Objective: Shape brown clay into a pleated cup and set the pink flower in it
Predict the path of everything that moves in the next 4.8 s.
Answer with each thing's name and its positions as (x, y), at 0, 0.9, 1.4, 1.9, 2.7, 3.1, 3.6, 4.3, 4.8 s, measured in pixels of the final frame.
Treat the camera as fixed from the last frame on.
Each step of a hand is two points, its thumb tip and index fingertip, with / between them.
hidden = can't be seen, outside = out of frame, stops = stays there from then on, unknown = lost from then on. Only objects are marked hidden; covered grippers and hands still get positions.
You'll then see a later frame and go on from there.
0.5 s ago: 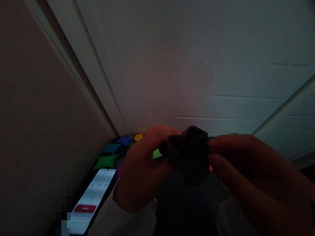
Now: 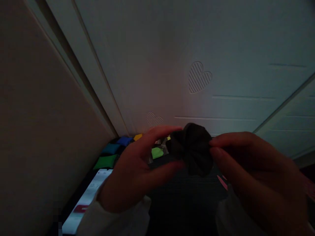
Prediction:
dark brown pleated clay piece: (193, 148) (196, 155) (192, 155) (196, 164) (200, 169) (199, 168) (190, 143) stops
left hand: (180, 166)/(183, 131) (183, 159)/(189, 144) (175, 163)/(188, 143) (178, 169)/(194, 142) (184, 175)/(197, 151) (185, 176)/(197, 151) (181, 153)/(184, 136) (185, 159)/(189, 139) (184, 159)/(190, 138)
right hand: (211, 153)/(209, 147) (208, 150)/(204, 143) (215, 143)/(206, 136) (209, 150)/(207, 141) (213, 154)/(216, 148) (217, 152)/(212, 144) (207, 150)/(205, 143) (193, 163)/(192, 140) (192, 167)/(192, 135)

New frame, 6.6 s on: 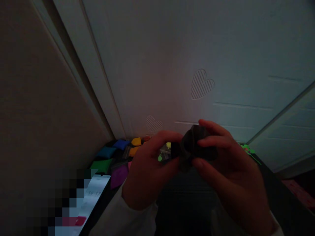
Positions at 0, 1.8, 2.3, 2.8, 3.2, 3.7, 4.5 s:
dark brown pleated clay piece: (193, 147) (182, 140) (179, 137) (180, 135) (187, 135) (190, 138) (196, 153)
left hand: (186, 162)/(186, 140) (179, 150)/(180, 140) (175, 148)/(173, 139) (177, 145)/(176, 133) (185, 144)/(184, 132) (181, 149)/(185, 136) (177, 154)/(188, 146)

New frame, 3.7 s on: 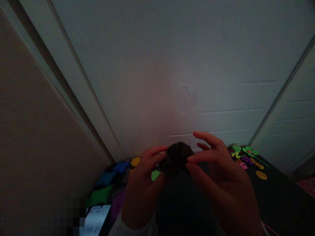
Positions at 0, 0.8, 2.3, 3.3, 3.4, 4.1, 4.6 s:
dark brown pleated clay piece: (178, 157) (183, 173) (179, 171) (175, 156) (166, 152) (178, 150) (175, 158)
left hand: (172, 168)/(175, 154) (167, 176)/(174, 167) (175, 184)/(175, 169) (165, 169)/(162, 159) (159, 163)/(160, 156) (178, 163)/(177, 151) (175, 167)/(168, 151)
right hand: (189, 167)/(189, 164) (199, 171)/(196, 167) (192, 182)/(186, 177) (199, 166)/(192, 160) (203, 162)/(196, 156) (184, 168)/(182, 165) (186, 165)/(180, 160)

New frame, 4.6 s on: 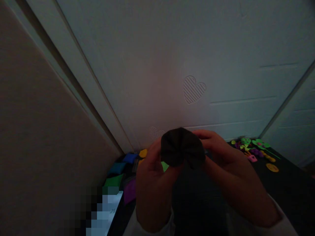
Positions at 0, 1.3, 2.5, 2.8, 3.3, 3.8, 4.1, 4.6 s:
dark brown pleated clay piece: (183, 147) (191, 140) (183, 144) stops
left hand: (182, 156)/(175, 141) (179, 161)/(173, 136) (181, 148)/(177, 137) (181, 148)/(175, 138) (182, 148)/(177, 141) (180, 147)/(180, 143) (179, 146)/(178, 142) (175, 146)/(176, 138)
right hand: (194, 154)/(187, 149) (194, 143)/(191, 136) (187, 150)/(184, 142) (187, 151)/(184, 142) (185, 149)/(184, 146) (186, 149)/(183, 146) (184, 150)/(182, 148) (187, 147)/(183, 144)

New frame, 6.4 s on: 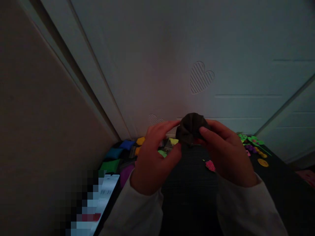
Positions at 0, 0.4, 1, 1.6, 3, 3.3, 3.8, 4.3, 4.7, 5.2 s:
dark brown pleated clay piece: (192, 128) (186, 129) (187, 129) (179, 124) (184, 125) (181, 124) (181, 124) (185, 126) (186, 127) (187, 129)
left hand: (180, 144)/(181, 123) (182, 140)/(181, 129) (181, 141)/(182, 129) (181, 137)/(180, 128) (180, 136)/(178, 125) (177, 136)/(176, 124) (178, 135)/(175, 124) (180, 137)/(178, 125) (180, 138)/(180, 126) (182, 140)/(182, 126)
right hand: (198, 130)/(195, 122) (198, 130)/(193, 123) (194, 132)/(191, 125) (202, 125)/(191, 127) (192, 133)/(191, 124) (190, 134)/(191, 122) (190, 135)/(191, 120) (194, 132)/(196, 120) (197, 130)/(194, 123) (197, 131)/(194, 123)

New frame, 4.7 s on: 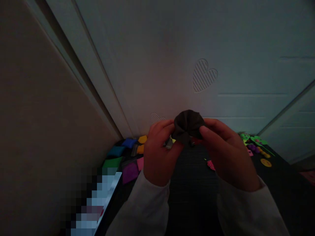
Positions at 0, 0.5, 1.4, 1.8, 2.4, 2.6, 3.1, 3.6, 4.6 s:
dark brown pleated clay piece: (188, 126) (189, 127) (186, 130) (188, 132) (188, 132) (188, 131) (188, 132) (184, 129) (180, 122)
left hand: (182, 136)/(182, 125) (184, 138)/(184, 125) (179, 140)/(182, 127) (178, 142)/(182, 128) (180, 142)/(185, 130) (179, 143)/(186, 131) (180, 143)/(183, 130) (179, 141)/(178, 125) unknown
right hand: (199, 129)/(197, 121) (200, 129)/(196, 122) (201, 140)/(197, 134) (198, 142)/(194, 136) (198, 141)/(195, 137) (200, 142)/(198, 136) (200, 141)/(201, 135) (199, 145)/(201, 133) (198, 138)/(205, 127)

